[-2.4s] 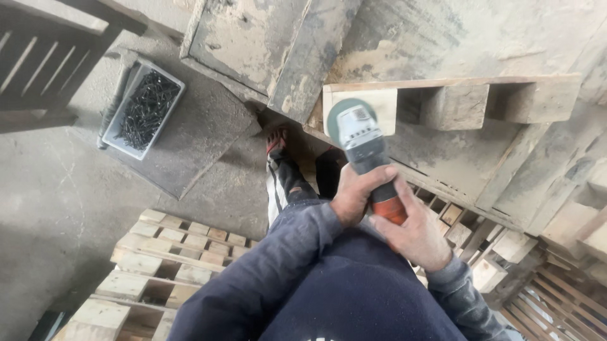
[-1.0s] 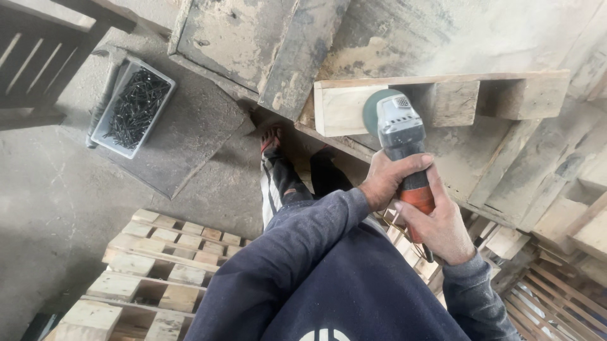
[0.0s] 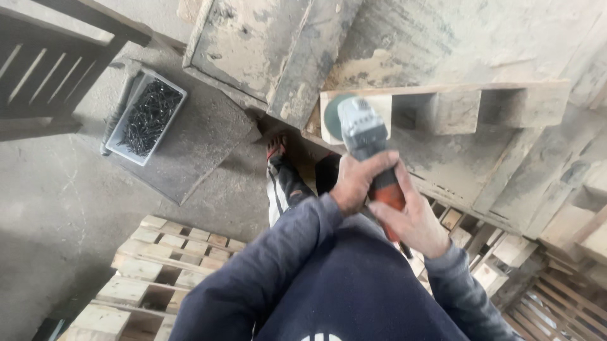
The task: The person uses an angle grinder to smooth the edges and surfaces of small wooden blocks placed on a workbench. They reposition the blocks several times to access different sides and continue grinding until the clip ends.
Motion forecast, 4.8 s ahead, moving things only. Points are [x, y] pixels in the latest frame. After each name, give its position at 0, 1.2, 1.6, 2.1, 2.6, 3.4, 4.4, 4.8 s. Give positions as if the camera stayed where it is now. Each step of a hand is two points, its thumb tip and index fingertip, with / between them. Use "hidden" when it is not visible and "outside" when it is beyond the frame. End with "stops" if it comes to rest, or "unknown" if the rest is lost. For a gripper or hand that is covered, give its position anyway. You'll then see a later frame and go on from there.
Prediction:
orange and grey angle grinder: [372, 158] [391, 167] [373, 174] [416, 197] [422, 206] [485, 145] [494, 161] [517, 150]
left hand: [393, 165]/[391, 162] [408, 180]/[407, 177] [389, 177]/[388, 175] [436, 202]/[431, 193] [442, 204]/[435, 197] [523, 153]/[512, 152] [529, 161]/[511, 157] [548, 152]/[530, 147]
right hand: [377, 214]/[399, 165] [381, 220]/[411, 176] [368, 224]/[397, 177] [416, 242]/[438, 196] [436, 248]/[441, 197] [486, 204]/[502, 165] [517, 206]/[512, 153] [534, 198]/[534, 146]

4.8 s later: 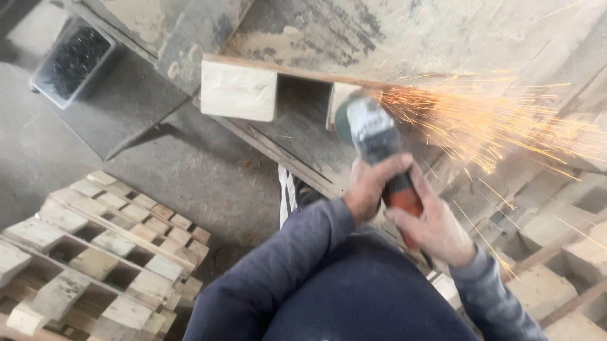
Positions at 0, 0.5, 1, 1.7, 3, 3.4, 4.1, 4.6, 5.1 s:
orange and grey angle grinder: [384, 157] [378, 162] [375, 155] [395, 144] [390, 170] [402, 161] [405, 136] [399, 136] [391, 176]
left hand: [404, 163]/[401, 158] [399, 161]/[397, 155] [395, 159]/[394, 154] [411, 153]/[411, 151] [409, 182]/[406, 176] [422, 170]/[420, 165] [422, 141]/[423, 138] [420, 143]/[420, 138] [411, 184]/[409, 175]
right hand: [389, 214]/[409, 158] [378, 213]/[404, 160] [369, 209]/[400, 164] [386, 199]/[422, 152] [387, 228]/[418, 177] [398, 217]/[430, 166] [408, 189]/[433, 130] [406, 190]/[430, 131] [397, 230]/[422, 172]

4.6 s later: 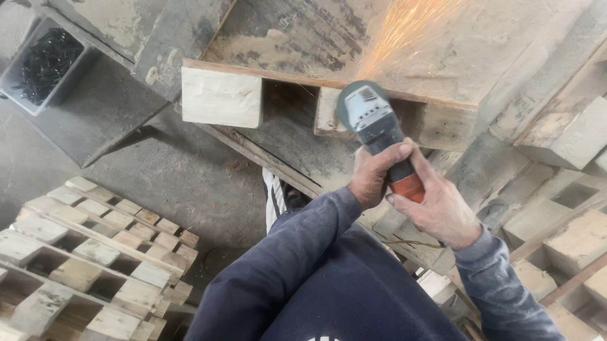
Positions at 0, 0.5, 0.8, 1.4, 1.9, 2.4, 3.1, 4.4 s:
orange and grey angle grinder: [384, 142] [377, 181] [376, 189] [391, 170] [394, 172] [385, 180] [363, 182] [356, 157]
left hand: [404, 149]/[404, 143] [397, 190]/[395, 181] [397, 197]/[393, 188] [415, 181]/[408, 176] [415, 177]/[410, 173] [406, 179]/[403, 173] [382, 177]/[382, 170] [369, 152]/[372, 146]
right hand: [392, 196]/[414, 137] [385, 235]/[407, 177] [385, 242]/[404, 188] [399, 230]/[418, 180] [400, 229]/[420, 176] [395, 230]/[415, 175] [376, 230]/[395, 174] [370, 205]/[381, 143]

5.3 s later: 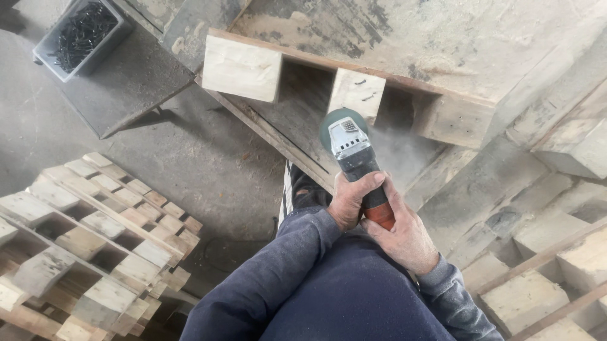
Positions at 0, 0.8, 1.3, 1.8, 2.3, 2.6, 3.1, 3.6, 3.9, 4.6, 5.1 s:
orange and grey angle grinder: [360, 170] [383, 174] [404, 183] [374, 171] [377, 151] [370, 162] [374, 152] [350, 161] [361, 160] [358, 131] [360, 151]
left hand: [379, 175]/[379, 171] [404, 183]/[401, 178] [423, 196]/[418, 190] [393, 180]/[388, 178] [394, 161]/[394, 160] [394, 163]/[393, 163] [392, 160]/[391, 158] [372, 160]/[371, 157] [381, 157]/[380, 156] [377, 135]/[377, 136] [380, 156]/[378, 156]
right hand: [366, 222]/[389, 172] [382, 227]/[411, 179] [385, 232]/[425, 198] [355, 224]/[398, 193] [355, 212]/[403, 182] [350, 213]/[398, 182] [350, 207]/[398, 179] [335, 209]/[379, 177] [341, 209]/[388, 177] [347, 189]/[385, 145] [350, 210]/[388, 170]

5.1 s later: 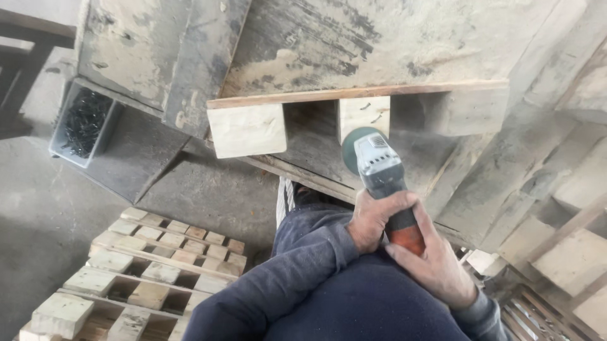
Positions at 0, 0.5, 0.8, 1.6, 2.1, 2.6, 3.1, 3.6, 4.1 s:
orange and grey angle grinder: [387, 188] [386, 164] [369, 172] [379, 191] [360, 203] [301, 172] [302, 198] [309, 163] [293, 162]
left hand: [410, 195]/[406, 188] [408, 171]/[403, 166] [389, 176]/[386, 171] [403, 198]/[398, 187] [380, 200]/[375, 190] [316, 169]/[319, 164] [315, 201]/[319, 195] [319, 165]/[324, 159] [308, 166]/[312, 163]
right hand: [394, 247]/[418, 194] [387, 225]/[416, 172] [377, 228]/[399, 174] [387, 249]/[411, 194] [375, 253]/[388, 196] [326, 223]/[331, 160] [336, 251]/[333, 191] [336, 218]/[343, 157] [328, 220]/[331, 157]

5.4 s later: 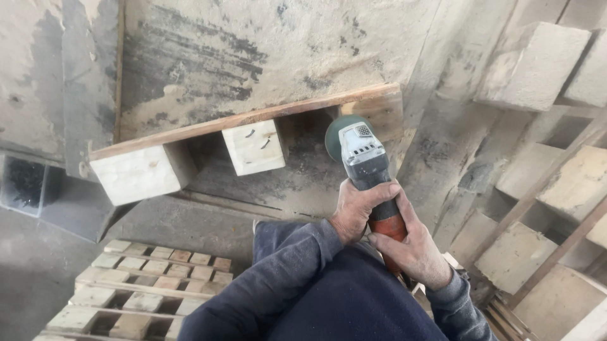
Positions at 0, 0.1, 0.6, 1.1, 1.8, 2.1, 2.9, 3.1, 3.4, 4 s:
orange and grey angle grinder: [370, 178] [370, 182] [377, 207] [391, 175] [385, 200] [422, 190] [400, 184] [410, 183] [420, 181] [383, 188]
left hand: [393, 188]/[390, 181] [393, 192]/[390, 185] [403, 214]/[396, 204] [415, 183]/[410, 176] [412, 213]/[408, 203] [445, 205]/[442, 194] [423, 193]/[419, 183] [434, 193]/[432, 186] [444, 192]/[442, 185] [412, 198]/[410, 190]
right hand: [374, 236]/[396, 184] [375, 240]/[395, 187] [384, 263]/[403, 203] [398, 233]/[418, 176] [397, 255]/[414, 199] [422, 243]/[448, 193] [404, 239]/[425, 186] [411, 238]/[435, 186] [417, 237]/[447, 186] [395, 245]/[413, 191]

